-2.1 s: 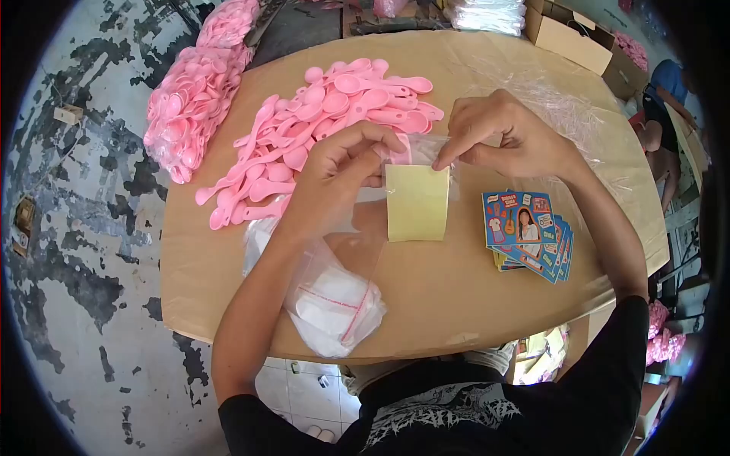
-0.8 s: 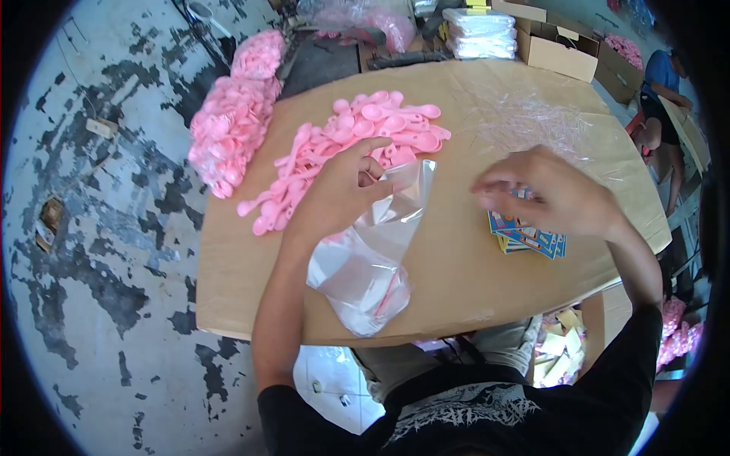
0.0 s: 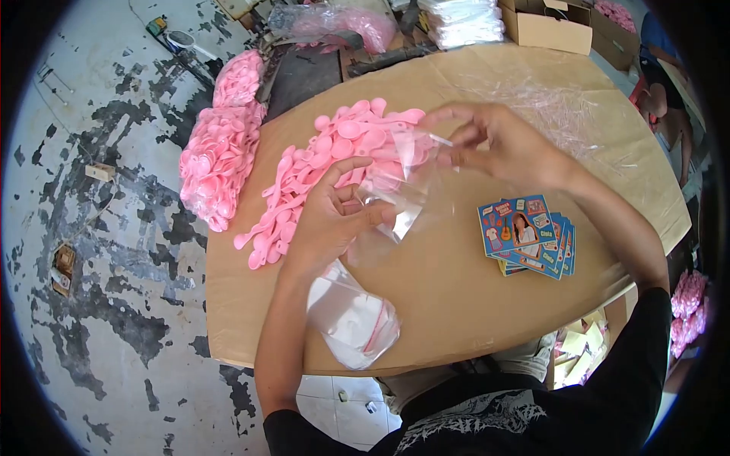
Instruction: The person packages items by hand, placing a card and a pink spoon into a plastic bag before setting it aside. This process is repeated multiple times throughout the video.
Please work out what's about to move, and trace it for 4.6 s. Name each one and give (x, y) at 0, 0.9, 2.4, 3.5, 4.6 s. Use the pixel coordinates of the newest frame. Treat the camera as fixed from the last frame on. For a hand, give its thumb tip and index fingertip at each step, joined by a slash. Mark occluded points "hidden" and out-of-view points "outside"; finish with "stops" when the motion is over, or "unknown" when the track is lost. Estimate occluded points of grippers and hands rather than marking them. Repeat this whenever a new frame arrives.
clear plastic bag: (401, 188) (393, 184) (351, 195) (295, 175) (286, 168)
blue picture card with yellow back: (516, 225) (507, 208) (353, 181) (290, 178) (272, 174)
clear plastic bag: hidden hidden hidden (404, 204) (381, 249)
left hand: (392, 210)/(371, 163) (389, 186)/(391, 165) (329, 183)/(326, 129) (313, 167)/(294, 134) (276, 162)/(268, 141)
right hand: (446, 159)/(428, 132) (509, 221)/(511, 203) (381, 195)/(374, 183) (436, 153)/(422, 145) (427, 99)/(419, 98)

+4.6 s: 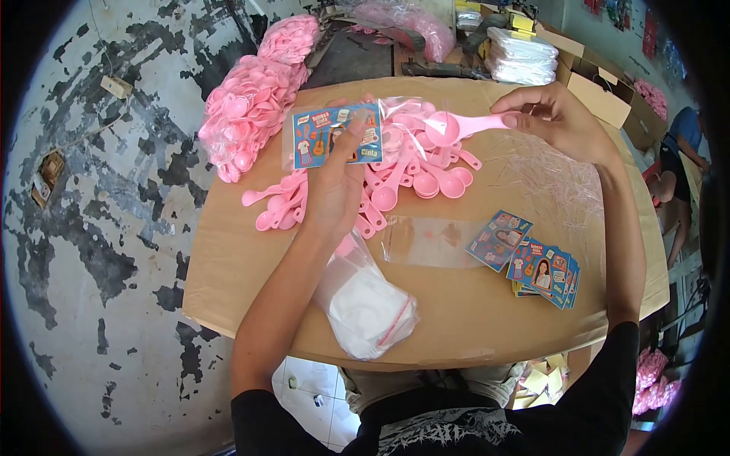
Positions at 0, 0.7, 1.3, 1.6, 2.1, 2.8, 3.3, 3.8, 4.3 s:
clear plastic bag: (359, 133) (396, 160) (489, 230) (506, 234) (449, 224) (463, 210) (462, 240) (470, 231) (523, 194)
blue picture card with yellow back: (336, 136) (379, 164) (500, 241) (517, 257) (452, 256) (464, 241) (454, 267) (469, 252) (525, 205)
pink plastic spoon: (470, 125) (436, 164) (480, 233) (496, 238) (449, 230) (468, 220) (467, 247) (480, 234) (512, 193)
left hand: (357, 123)/(346, 101) (410, 152)/(396, 120) (493, 259)/(484, 195) (497, 262)/(482, 197) (455, 211)/(475, 192) (429, 163)/(446, 147) (448, 201)/(451, 173) (453, 183)/(465, 169) (487, 251)/(463, 171)
right hand: (507, 122)/(498, 118) (448, 173)/(447, 162) (493, 185)/(520, 194) (478, 154)/(482, 164) (506, 173)/(469, 132) (489, 147)/(481, 119) (475, 178)/(475, 160) (559, 131)/(551, 135) (536, 140)/(524, 141)

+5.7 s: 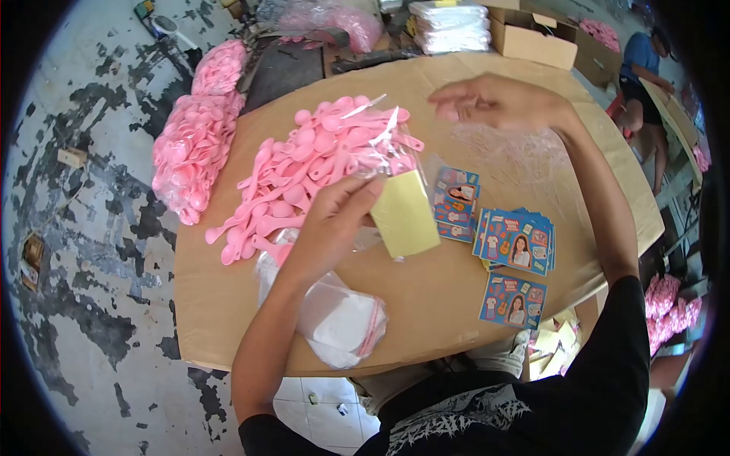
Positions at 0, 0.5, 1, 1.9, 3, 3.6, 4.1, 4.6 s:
clear plastic bag: (398, 192) (383, 208) (389, 216) (405, 222) (394, 211) (399, 225) (396, 223) (403, 235)
blue picture card with yellow back: (405, 214) (384, 220) (392, 233) (403, 239) (396, 224) (399, 236) (396, 228) (403, 240)
pink plastic spoon: (404, 192) (394, 200) (398, 209) (415, 216) (404, 202) (408, 214) (402, 209) (408, 216)
left hand: (375, 182)/(394, 185) (358, 169)/(378, 156) (347, 163)/(370, 158) (384, 182)/(393, 174) (377, 180)/(388, 169) (384, 187)/(396, 176) (369, 198)/(387, 186) (380, 221)/(368, 218)
right hand: (458, 123)/(438, 100) (398, 178)/(393, 170) (411, 181)/(402, 181) (414, 152)/(405, 148) (411, 179)/(401, 172) (418, 192)/(408, 188) (433, 179)/(412, 186) (441, 187)/(427, 191)

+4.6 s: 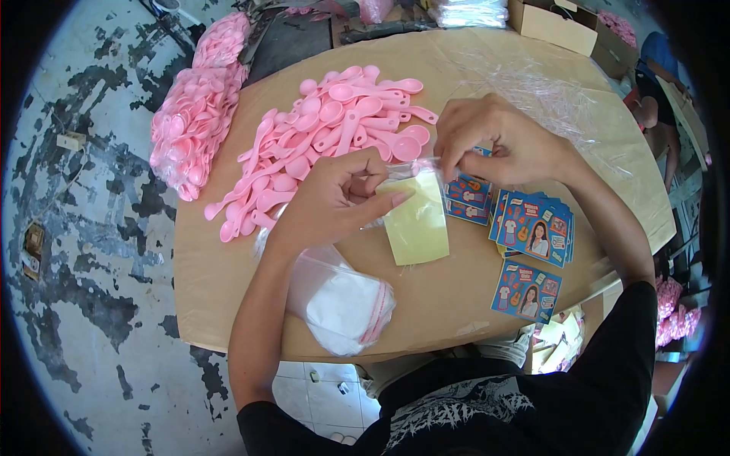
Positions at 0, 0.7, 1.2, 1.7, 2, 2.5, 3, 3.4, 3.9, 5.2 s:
clear plastic bag: (415, 214) (608, 329) hidden hidden hidden hidden hidden hidden hidden hidden
blue picture card with yellow back: (415, 220) (607, 336) hidden hidden hidden hidden hidden hidden hidden hidden
clear plastic bag: hidden (423, 171) (415, 105) (401, 160) (277, 121) (280, 123) (311, 129) (316, 152) (288, 121) (295, 132)
clear plastic bag: hidden hidden hidden (432, 198) (441, 230) (424, 234) stops
blue picture card with yellow back: (526, 291) (526, 291) (526, 291) (526, 291) (526, 291) (525, 290) (524, 162) (353, 112) (379, 117) (377, 139)
left hand: (390, 198)/(377, 194) (393, 208)/(382, 190) (386, 148)/(406, 150) (400, 175)/(402, 172) (258, 104)/(276, 100) (269, 113)/(292, 100) (317, 116)/(337, 103) (316, 121)/(340, 112) (292, 108)/(318, 96) (301, 113)/(332, 100)
right hand: (459, 163)/(444, 167) (617, 317)/(598, 310) (470, 176)/(461, 158) (444, 188)/(437, 201) (462, 230)/(455, 214) (543, 329)/(520, 295) (548, 199)/(547, 173) (380, 132)/(360, 95) (386, 131)/(372, 123) (417, 151)/(387, 135)

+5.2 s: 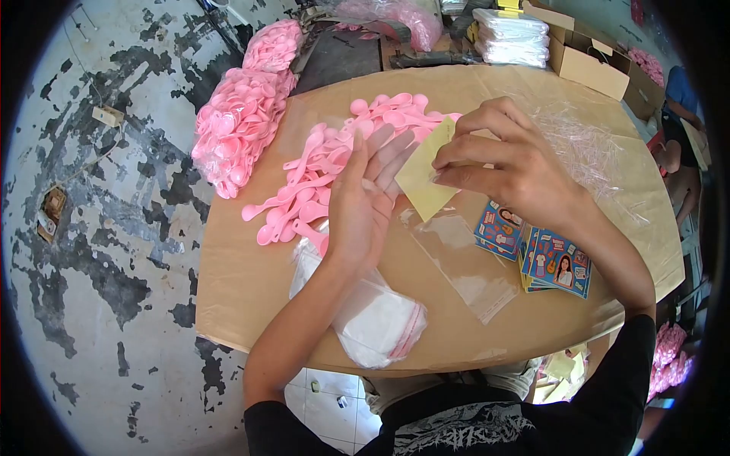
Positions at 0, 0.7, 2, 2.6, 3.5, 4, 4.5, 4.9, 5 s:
clear plastic bag: (359, 154) (309, 159) (328, 152) (359, 150) (337, 142) (436, 126) (473, 216) (470, 239) (468, 242)
blue picture card with yellow back: (431, 171) (444, 126) (314, 154) (326, 153) (307, 149) (408, 131) (468, 242) (472, 285) (469, 283)
pink plastic spoon: hidden hidden hidden (462, 150) (480, 123) (469, 121) (480, 214) (477, 262) (473, 259)
left hand: (371, 139)/(394, 129) (347, 130)/(362, 109) (353, 142)/(329, 101) (359, 139)/(341, 110) (316, 130)/(309, 103) (351, 129)/(385, 103) (496, 255)/(483, 201) (479, 217)/(495, 201) (463, 202)/(483, 193)
right hand: (470, 190)/(448, 172) (456, 137)/(453, 138) (435, 113)/(444, 147) (474, 153)/(468, 148) (510, 113)/(499, 117) (506, 100)/(503, 96) (477, 170)/(486, 164) (475, 155)/(457, 128) (476, 160)/(458, 133)

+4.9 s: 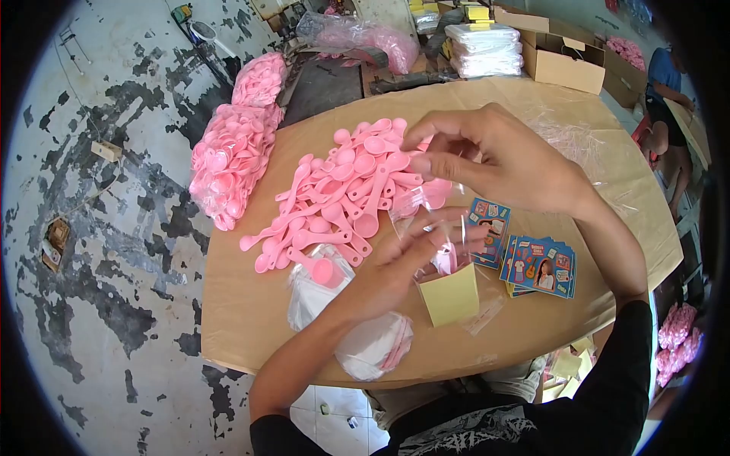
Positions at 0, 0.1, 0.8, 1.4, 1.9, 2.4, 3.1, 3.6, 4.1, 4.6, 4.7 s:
clear plastic bag: (439, 253) (438, 255) (442, 262) (417, 233) (411, 216) (404, 222) (410, 228) (412, 226) (596, 323) hidden hidden
clear plastic bag: (479, 306) (479, 306) (479, 306) (479, 306) (479, 306) (479, 306) (479, 306) (479, 306) (437, 303) (442, 283) (438, 282)
blue picture card with yellow back: (449, 295) (447, 293) (448, 286) (422, 259) (418, 241) (403, 241) (413, 236) (415, 237) (599, 328) hidden hidden
pink plastic spoon: (447, 274) (443, 270) (442, 262) (418, 239) (413, 217) (404, 214) (409, 217) (411, 217) (587, 318) hidden hidden
left hand: (445, 232)/(464, 215) (431, 219)/(453, 209) (418, 219)/(424, 220) (384, 184)/(405, 168) (383, 183)/(400, 168) (383, 182)/(404, 172) (379, 202)/(395, 192) (398, 217)/(383, 213) (412, 277)/(415, 253) (416, 272)/(402, 273) (415, 285)/(396, 298)
right hand: (434, 176)/(416, 154) (435, 181)/(415, 159) (431, 211)/(430, 194) (504, 111)/(487, 104) (425, 208)/(414, 198) (420, 182)/(407, 173) (445, 185)/(423, 192) (449, 164)/(431, 168) (598, 291)/(582, 283) (452, 286)/(460, 270) (450, 273)/(457, 258)

